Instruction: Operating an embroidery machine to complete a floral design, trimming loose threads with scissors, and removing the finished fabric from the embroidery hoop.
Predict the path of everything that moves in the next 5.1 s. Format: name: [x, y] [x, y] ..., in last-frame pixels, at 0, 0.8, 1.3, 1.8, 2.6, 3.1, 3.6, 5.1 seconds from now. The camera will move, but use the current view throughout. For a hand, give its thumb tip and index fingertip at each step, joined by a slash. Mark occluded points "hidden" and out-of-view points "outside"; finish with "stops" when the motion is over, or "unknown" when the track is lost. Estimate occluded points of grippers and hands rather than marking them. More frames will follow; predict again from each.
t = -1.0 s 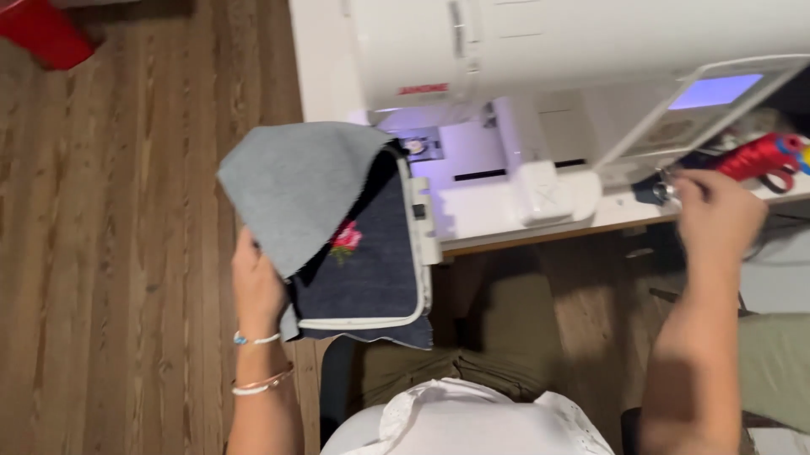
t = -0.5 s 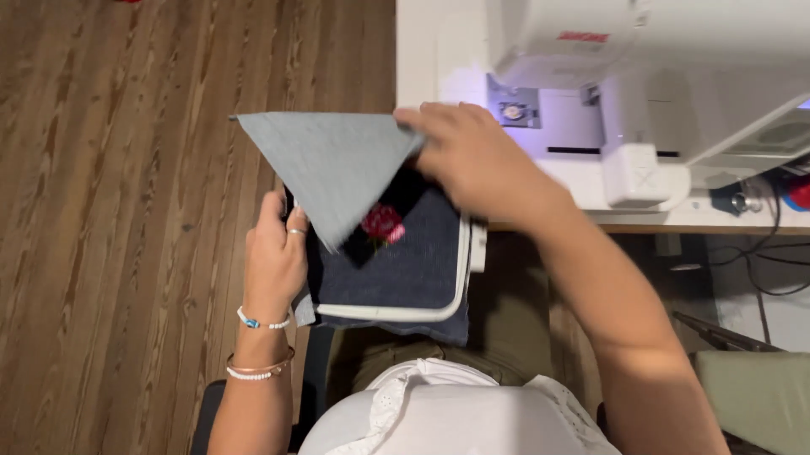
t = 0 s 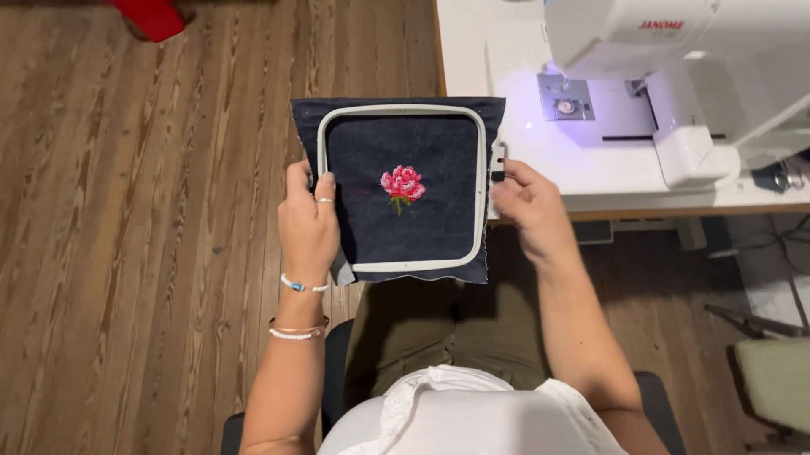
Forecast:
dark denim fabric with pink embroidered flower: [400, 190] [404, 209] [427, 185] [392, 182] [289, 209] [388, 317] [406, 312] [473, 247]
light grey inner embroidery hoop ring: [401, 188] [409, 210] [437, 182] [473, 178] [511, 169] [437, 172] [470, 178] [558, 107]
light grey outer embroidery hoop with bracket: [406, 188] [412, 210] [440, 182] [416, 183] [448, 171] [444, 169] [474, 176] [560, 108]
left hand: [322, 175]/[319, 170] [322, 198]/[335, 193] [355, 191]/[365, 187] [313, 180]/[330, 176] [211, 213]/[158, 189] [380, 204]/[393, 208] [408, 205]/[419, 209] [488, 131]/[468, 108]
right hand: [493, 189]/[493, 167] [491, 202]/[495, 164] [511, 206]/[523, 196] [544, 186]/[528, 199] [545, 179]/[540, 207] [524, 179]/[520, 200] [555, 178]/[547, 187] [615, 159]/[632, 137]

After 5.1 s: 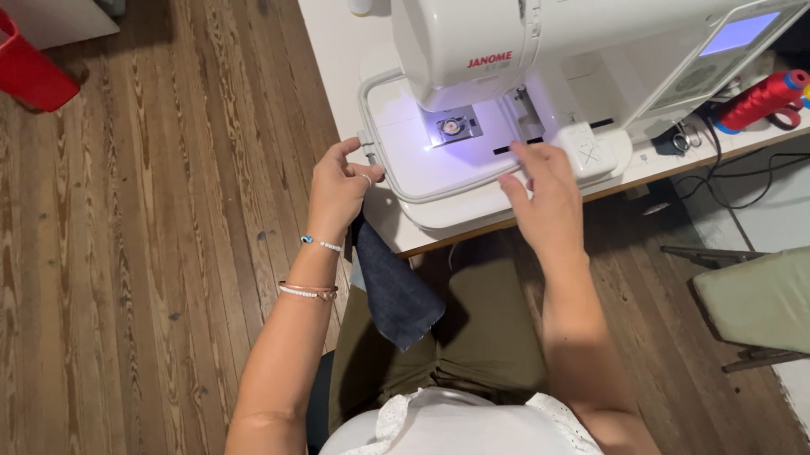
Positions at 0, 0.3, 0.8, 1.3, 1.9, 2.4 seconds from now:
dark denim fabric with pink embroidered flower: [395, 288] [393, 277] [392, 268] [398, 269] [351, 267] [267, 316]
light grey inner embroidery hoop ring: [440, 131] [441, 124] [439, 117] stops
light grey outer embroidery hoop with bracket: [443, 131] [444, 124] [441, 117] stops
left hand: [378, 169]/[356, 146] [382, 152]/[362, 130] [376, 143]/[359, 120] [377, 144]/[357, 123] [314, 132]/[342, 126] [45, 250]/[83, 210]
right hand: [503, 176]/[515, 150] [508, 174]/[507, 164] [532, 118]/[538, 94] [525, 108]/[538, 81] [542, 178]/[540, 156] [396, 282]/[368, 307]

